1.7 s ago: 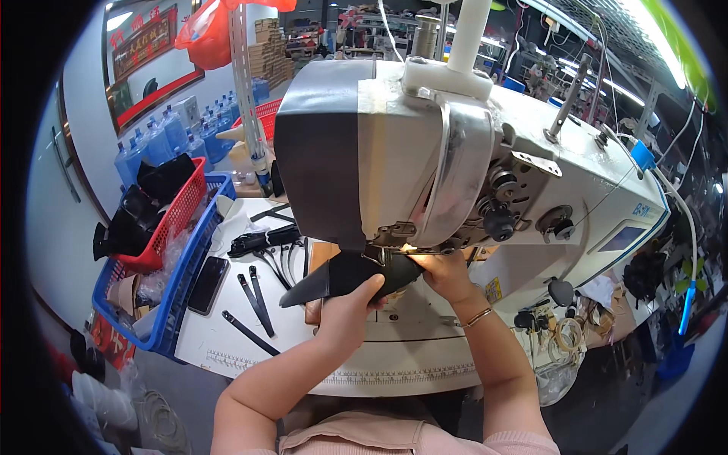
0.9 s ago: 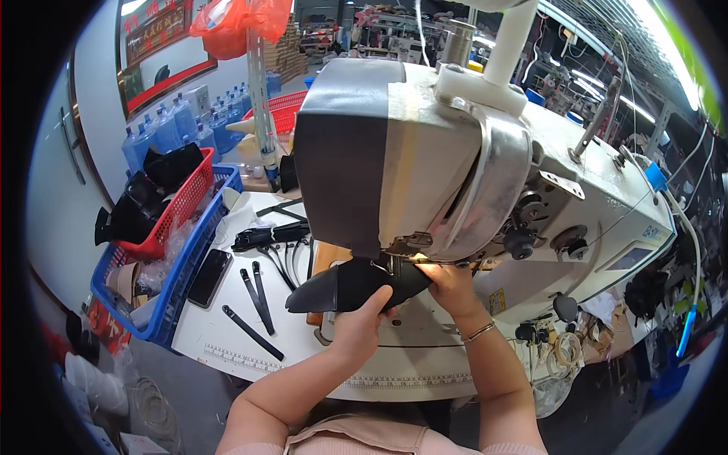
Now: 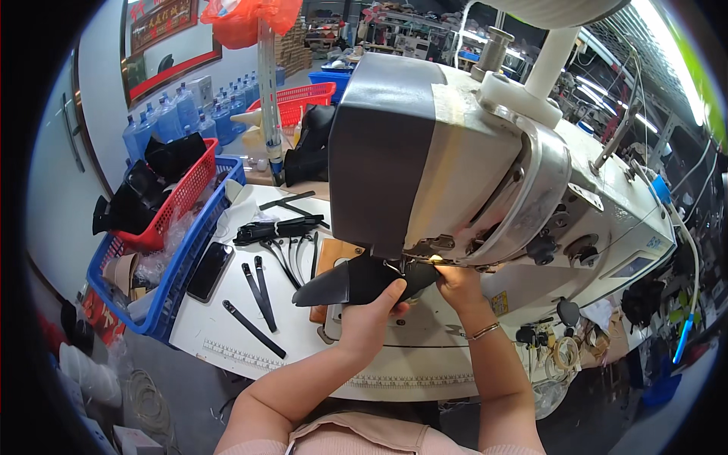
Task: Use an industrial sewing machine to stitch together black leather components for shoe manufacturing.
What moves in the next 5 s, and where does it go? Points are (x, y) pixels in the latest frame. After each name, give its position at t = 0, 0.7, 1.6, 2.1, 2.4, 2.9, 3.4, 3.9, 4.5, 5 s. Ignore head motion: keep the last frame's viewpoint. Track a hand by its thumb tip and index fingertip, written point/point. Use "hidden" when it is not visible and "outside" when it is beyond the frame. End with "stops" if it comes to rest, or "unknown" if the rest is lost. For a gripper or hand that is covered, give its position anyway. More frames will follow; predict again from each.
black leather boot upper: (366, 281) (361, 274) (390, 268) (394, 262) (393, 261) (402, 266) (393, 281) stops
left hand: (399, 283)/(394, 279) (398, 286)/(395, 285) (381, 292)/(392, 283) (380, 281)/(384, 278) (375, 275)/(380, 266) (370, 279)/(387, 267) (363, 306)/(392, 290) (364, 309)/(391, 293) (364, 308)/(390, 292) (367, 301)/(393, 286)

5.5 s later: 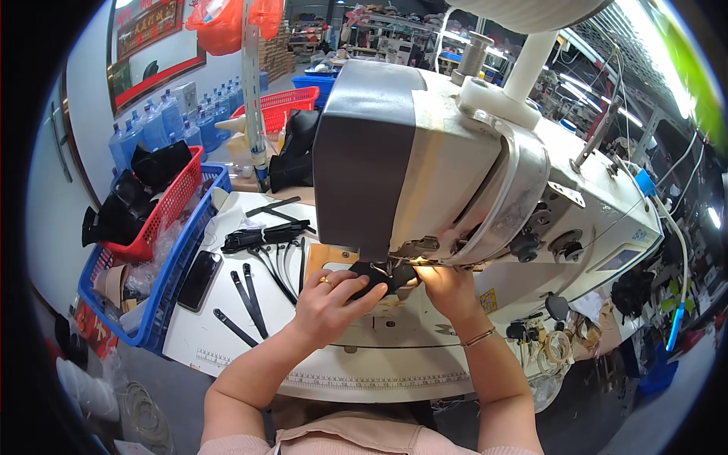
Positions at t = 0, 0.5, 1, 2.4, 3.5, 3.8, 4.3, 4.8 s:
black leather boot upper: (384, 276) (383, 267) (370, 271) (436, 299) stops
left hand: (360, 301)/(382, 288) (361, 285)/(374, 276) (401, 330)/(409, 314) (384, 287)/(373, 292) stops
right hand: (424, 269)/(416, 262) (415, 267)/(410, 256) (434, 276)/(429, 262) (477, 302)/(485, 278) (544, 295)/(552, 291) (562, 301)/(561, 303) (560, 304)/(558, 303) (519, 312)/(515, 299)

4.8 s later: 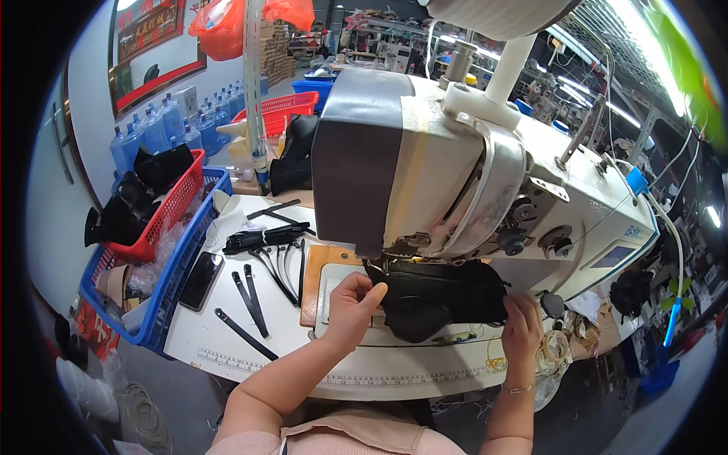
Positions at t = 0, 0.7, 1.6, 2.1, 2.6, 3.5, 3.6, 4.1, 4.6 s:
black leather boot upper: (436, 297) (436, 301) (407, 331) (395, 331) (388, 334) (397, 336) (396, 336) (419, 319) (435, 302)
left hand: (383, 285)/(374, 292) (379, 279)/(373, 282) (382, 286)/(375, 265) (378, 284)/(376, 262) (375, 281)/(377, 266) (377, 280)/(376, 261) (377, 279)/(374, 262) (371, 245)/(371, 240) (373, 271)/(375, 269)
right hand: (515, 311)/(511, 298) (498, 314)/(491, 293) (447, 359)/(437, 340) (442, 369)/(423, 345) (432, 384)/(413, 357) (538, 315)/(549, 303) (529, 315)/(549, 301) (462, 342)/(453, 323) (482, 286)/(473, 279)

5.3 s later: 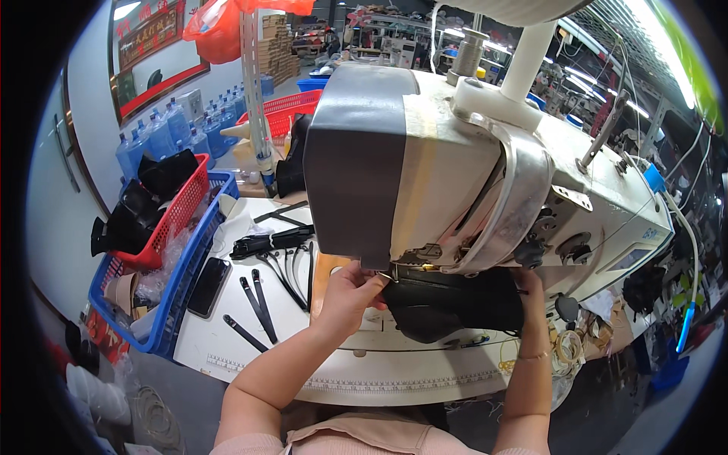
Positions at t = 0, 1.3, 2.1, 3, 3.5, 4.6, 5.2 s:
black leather boot upper: (448, 303) (452, 304) (445, 312) (411, 340) (409, 341) (415, 342) (401, 344)
small yellow-handled thread snips: (471, 340) (471, 340) (471, 340) (471, 340) (471, 340) (471, 340) (460, 350)
left hand: (383, 278)/(385, 272) (390, 284)/(385, 271) (384, 280)/(385, 264) (383, 278)/(381, 263) (393, 291)/(388, 261) (397, 292)/(390, 263) (377, 275)/(379, 261)
right hand: (504, 281)/(502, 264) (507, 320)/(519, 302) (498, 346)/(504, 337) (461, 390)/(439, 378) (452, 382)/(426, 368) (549, 317)/(554, 306) (474, 356)/(474, 345)

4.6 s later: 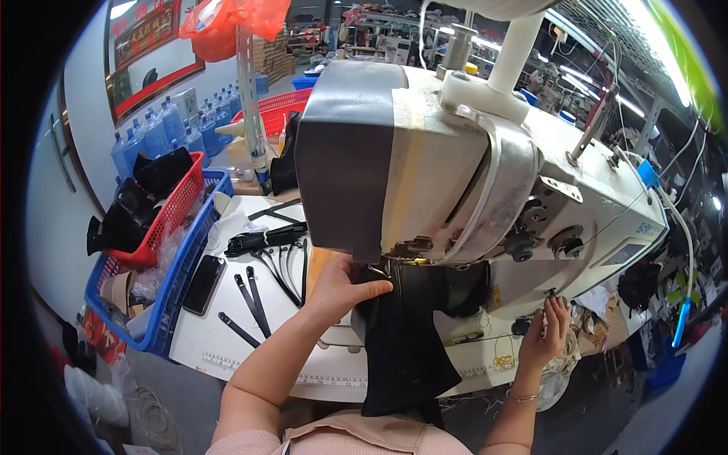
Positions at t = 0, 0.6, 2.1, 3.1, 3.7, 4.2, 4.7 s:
black leather boot upper: (406, 338) (392, 340) (312, 378) (314, 376) (305, 364) (303, 372) (295, 367)
small yellow-handled thread snips: (462, 339) (452, 346) (329, 346) (329, 346) (381, 389) (355, 381) (358, 379)
left hand: (388, 287)/(381, 259) (368, 271)/(369, 257) (297, 348)/(306, 329) (301, 349)/(308, 328) (349, 413)/(346, 407) (342, 437)/(346, 434) (334, 409)/(335, 401)
right hand: (541, 313)/(546, 301) (467, 353)/(466, 341) (336, 359)/(338, 335) (345, 360)/(341, 339) (390, 393)/(388, 378) (347, 385)/(353, 363) (352, 380)/(353, 372)

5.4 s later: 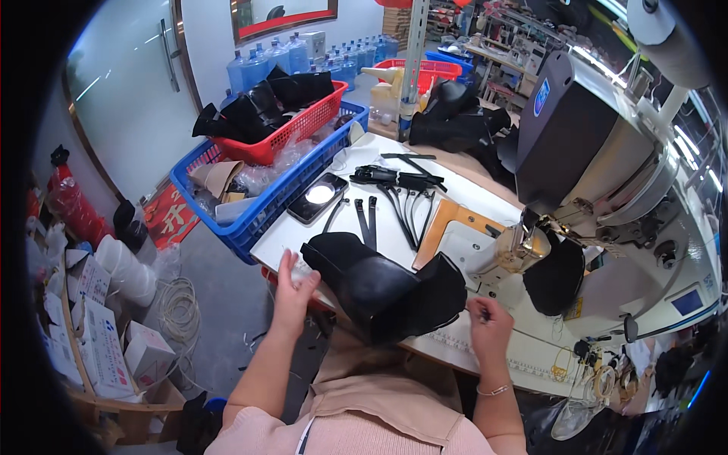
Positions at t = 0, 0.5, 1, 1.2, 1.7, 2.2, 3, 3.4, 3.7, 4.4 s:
black leather boot upper: (381, 293) (447, 290) (468, 315) (436, 316) (431, 323) (429, 364) (431, 323) (432, 328) (423, 335) (421, 327)
small yellow-handled thread snips: (478, 312) (491, 316) (507, 322) (514, 324) (514, 324) (514, 324) hidden hidden hidden hidden
left hand: (313, 272)/(289, 252) (437, 307)/(430, 275) (451, 358)/(472, 265) (434, 320)/(439, 282) (433, 278)/(455, 268) (397, 383)/(404, 345) (436, 265)/(426, 261) (466, 303)/(480, 272) (476, 297)/(481, 291) (472, 305)/(480, 274)
right hand: (469, 304)/(474, 303) (495, 319)/(503, 284) (484, 300)/(458, 283) (449, 312)/(427, 308) (516, 309)/(506, 289) (481, 368)/(490, 346) (485, 284)/(497, 288) (487, 282)/(497, 289) (493, 283)/(498, 293) (487, 294)/(502, 291)

